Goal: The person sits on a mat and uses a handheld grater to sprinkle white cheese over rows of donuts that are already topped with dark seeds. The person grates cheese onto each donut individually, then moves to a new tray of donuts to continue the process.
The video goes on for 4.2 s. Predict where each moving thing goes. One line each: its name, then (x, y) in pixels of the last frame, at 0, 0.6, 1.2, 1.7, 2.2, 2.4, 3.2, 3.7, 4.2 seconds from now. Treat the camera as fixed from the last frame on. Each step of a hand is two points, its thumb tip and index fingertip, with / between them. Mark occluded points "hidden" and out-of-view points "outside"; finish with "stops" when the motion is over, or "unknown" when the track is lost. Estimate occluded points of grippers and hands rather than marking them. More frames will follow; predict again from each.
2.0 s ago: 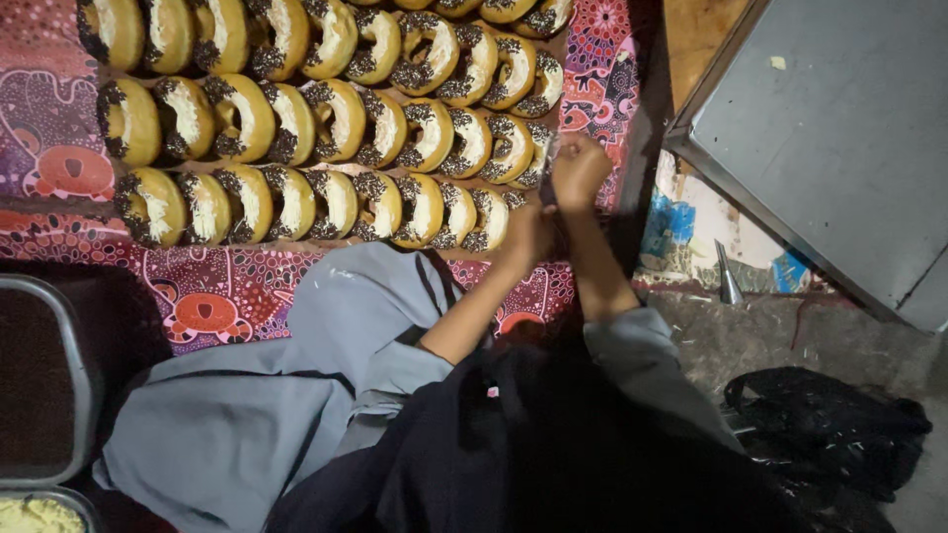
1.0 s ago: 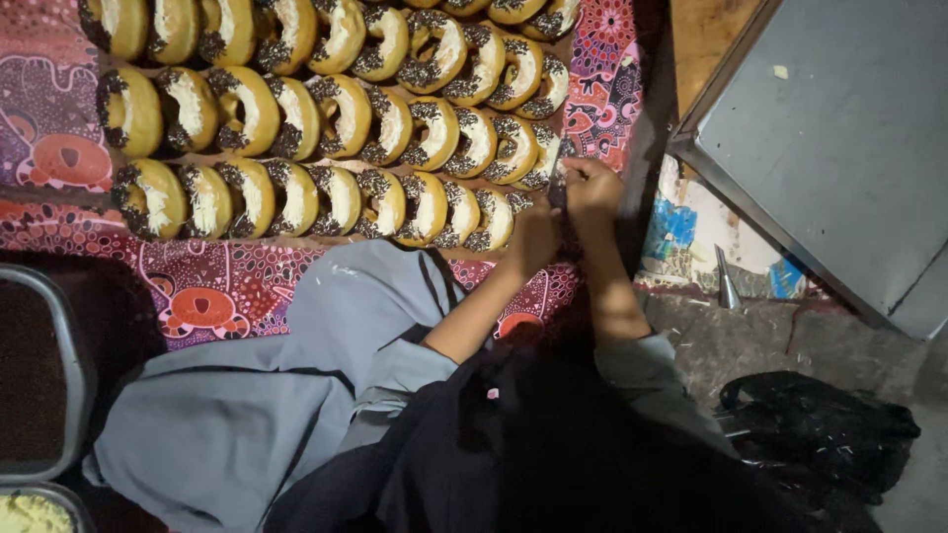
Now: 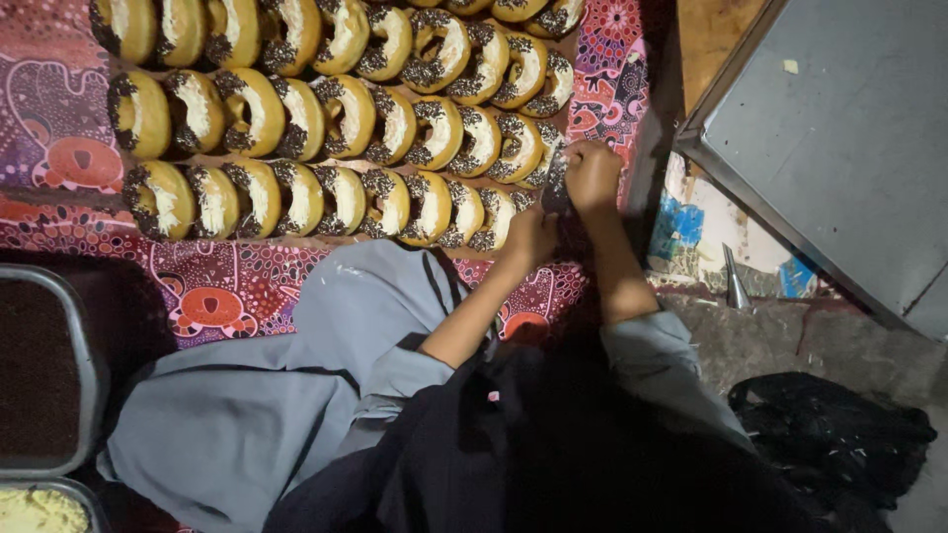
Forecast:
handheld metal grater: (555, 184) (568, 201) (577, 180) (562, 203) (503, 260) (502, 267) (516, 308) (531, 295) (598, 215)
small cheese piece: (561, 155) hidden hidden hidden hidden hidden hidden (701, 237) (615, 197)
left hand: (555, 216)/(552, 214) (559, 251)/(560, 248) (563, 224)/(557, 222) (546, 233)/(542, 251) (494, 297)/(491, 309) (494, 300)/(490, 311) (501, 341)/(497, 352) (519, 326)/(517, 334) (587, 245)/(577, 248)
right hand: (576, 159)/(568, 154) (603, 153)/(600, 146) (605, 169)/(599, 159) (614, 125)/(596, 128) (600, 156)/(592, 145) (634, 196)/(636, 190) (737, 280)/(739, 260) (707, 246)/(720, 226) (621, 195)/(622, 188)

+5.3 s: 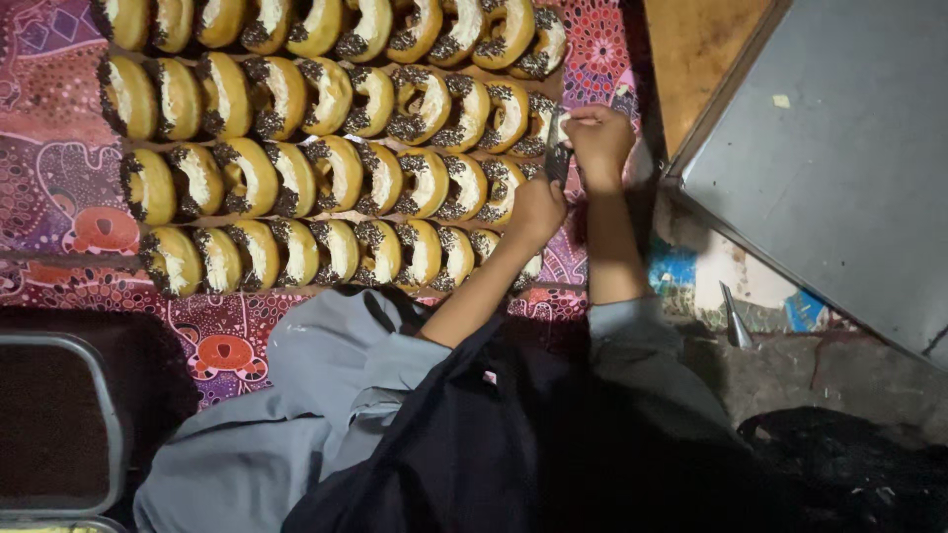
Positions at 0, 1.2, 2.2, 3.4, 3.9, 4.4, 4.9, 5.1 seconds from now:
handheld metal grater: (555, 148) (555, 145) (550, 140) (555, 139) (556, 133) (560, 134) (567, 130) (551, 120)
small cheese piece: (564, 127) (562, 120) (556, 138) (561, 111) (564, 131) (565, 126) (575, 106) (560, 119)
left hand: (556, 181)/(550, 186) (558, 175)/(551, 179) (555, 180)/(549, 184) (554, 192)/(555, 194) (571, 182)/(572, 184) (570, 190)/(567, 193) (568, 185)/(564, 191) (558, 175)/(558, 170)

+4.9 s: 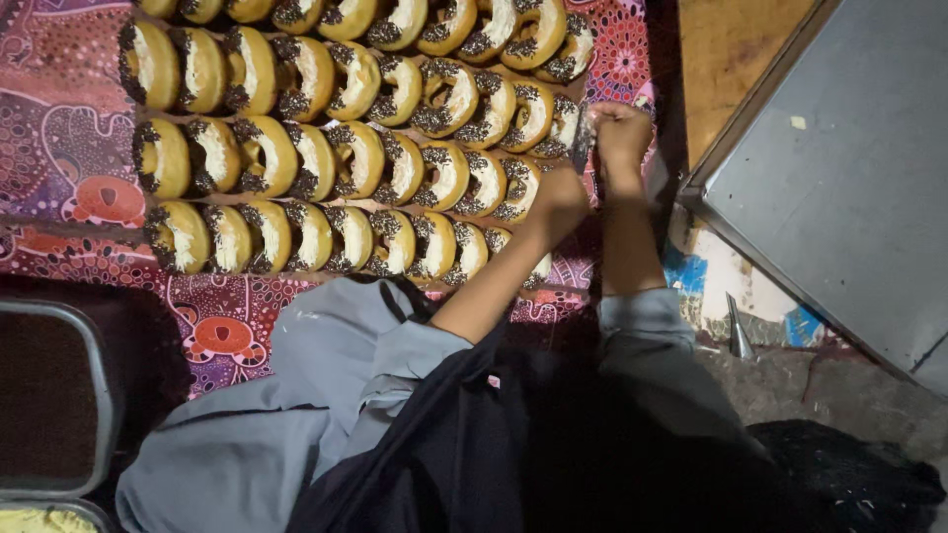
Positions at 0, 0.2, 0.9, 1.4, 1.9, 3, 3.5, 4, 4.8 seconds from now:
handheld metal grater: (582, 139) (567, 129) (513, 162) (511, 164) (504, 242) (681, 402) (606, 422) stops
small cheese piece: (591, 117) (574, 129) (585, 122) hidden hidden outside hidden hidden hidden
filled black plastic bag: (842, 522) (842, 522) (842, 522) (842, 522) (842, 522) (842, 522) outside outside outside
left hand: (579, 193)/(575, 199) (570, 182)/(570, 178) (513, 208)/(509, 208) (512, 224)/(507, 218) (503, 293)/(502, 304) (646, 412)/(626, 410) (570, 439)/(561, 435) (572, 445)/(568, 443) (574, 440)/(569, 439)
right hand: (590, 120)/(588, 110) (586, 123)/(585, 113) (589, 107)/(588, 100) (599, 165)/(600, 157) (569, 299)/(562, 293) outside outside outside (795, 525)/outside

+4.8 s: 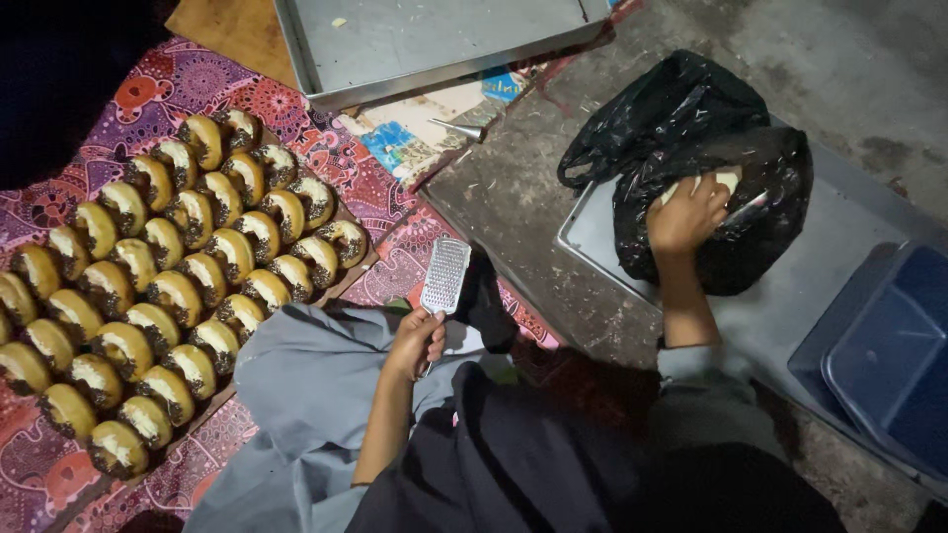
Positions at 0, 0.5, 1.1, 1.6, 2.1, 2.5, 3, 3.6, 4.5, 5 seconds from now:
handheld metal grater: (444, 275) (448, 274) (447, 277) (443, 275) (448, 277) (442, 281) (435, 283) (399, 285) (248, 384) outside
large cheese block: (708, 184) (697, 190) (690, 202) (644, 285) (887, 258) (817, 246) (795, 209) (518, 245) (289, 326) (100, 530)
filled black plastic bag: (718, 212) (711, 211) (703, 225) stops
left hand: (439, 314)/(440, 318) (444, 312)/(446, 315) (441, 313)/(442, 315) (440, 316)/(441, 316) (443, 315)/(443, 316) (439, 320)/(439, 320) (433, 322)/(431, 326) (414, 313)/(425, 323) (283, 405)/(303, 414) outside
right hand: (661, 200)/(681, 181) (630, 209)/(657, 192) (670, 221)/(672, 217) (632, 274)/(658, 243) (784, 237)/(801, 228) (824, 226)/(836, 222) (825, 198)/(802, 183) (529, 243)/(535, 199) (291, 318)/(262, 293) (110, 485)/outside

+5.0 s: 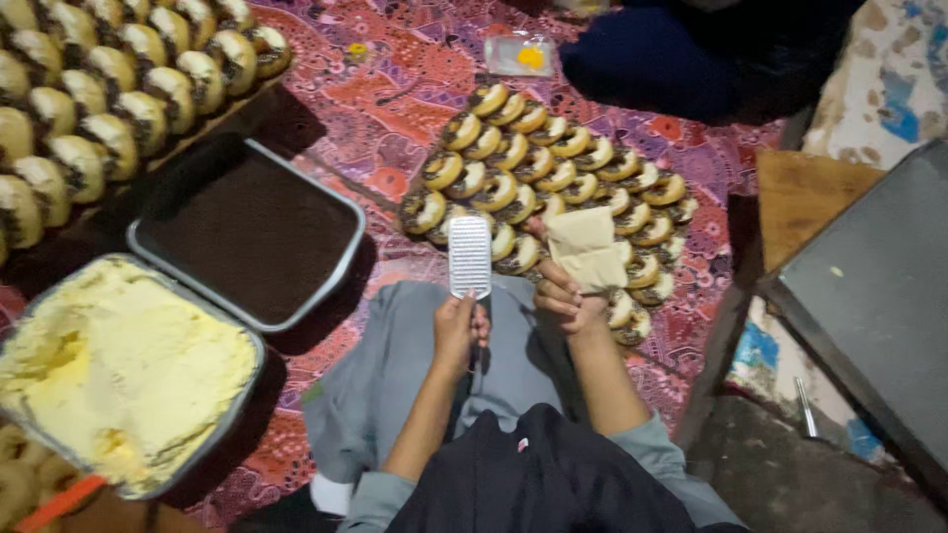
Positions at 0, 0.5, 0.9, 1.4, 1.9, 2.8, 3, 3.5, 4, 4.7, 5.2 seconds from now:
handheld metal grater: (470, 256) (438, 265) (491, 274) (614, 295) (667, 266) (659, 290) (664, 295) (639, 296) (633, 259) (617, 262) (611, 259)
large cheese block: (587, 249) (516, 295) (602, 348) (708, 341) (695, 250) (682, 249) (685, 254) (712, 243) (655, 229) (664, 223) (626, 224)
left hand: (470, 292)/(475, 312) (428, 296)/(425, 313) (474, 303)/(470, 319) (596, 314)/(595, 334) (660, 286)/(656, 301) (655, 314)/(652, 315) (656, 318)/(666, 333) (626, 320)/(628, 335) (634, 282)/(633, 293) (614, 290)/(605, 300) (613, 268)/(609, 284)
right hand: (587, 238)/(532, 221) (575, 295)/(507, 259) (628, 353)/(608, 311) (705, 335)/(741, 324) (691, 250)/(719, 229) (679, 249)/(704, 231) (681, 252)/(704, 234) (712, 237)/(735, 226) (653, 232)/(676, 213) (662, 222)/(684, 207) (626, 223)/(643, 206)

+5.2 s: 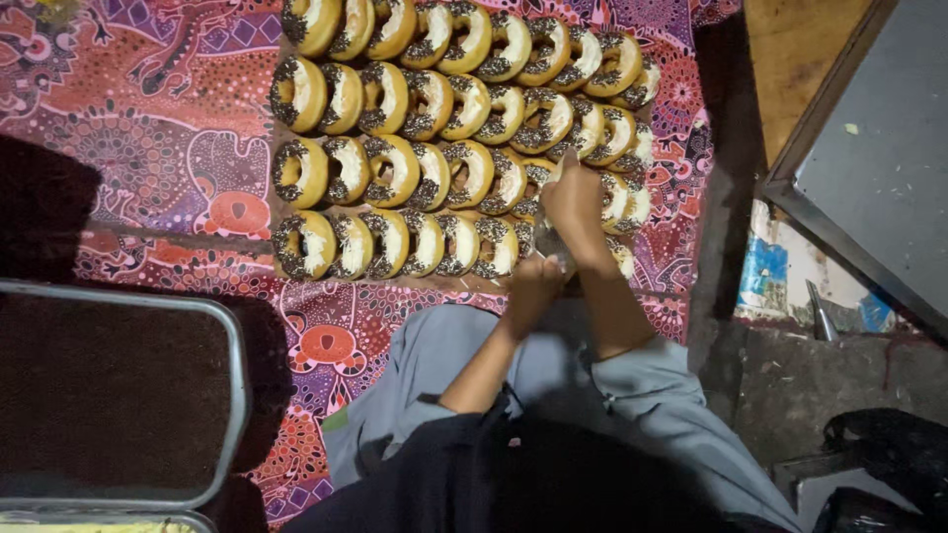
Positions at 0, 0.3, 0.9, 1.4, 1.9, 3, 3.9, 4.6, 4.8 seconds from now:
handheld metal grater: (550, 237) (525, 252) (522, 237) (517, 220) (517, 206) (480, 201) (456, 255) (462, 226) (481, 278)
large cheese block: (558, 181) (579, 182) (525, 177) (546, 192) (529, 184) (510, 192) (516, 169) (433, 178) (447, 179)
left hand: (555, 256)/(555, 268) (532, 294)/(529, 310) (528, 276)/(523, 276) (519, 255)/(523, 280) (524, 237)/(529, 258) (485, 237)/(491, 256) (459, 291)/(466, 318) (472, 256)/(470, 264) (477, 310)/(480, 323)
right hand: (557, 181)/(574, 145) (577, 178)/(597, 143) (524, 176)/(541, 140) (540, 187)/(565, 142) (530, 187)/(550, 148) (507, 190)/(530, 151) (511, 170)/(531, 128) (433, 170)/(437, 151) (440, 175)/(450, 134)

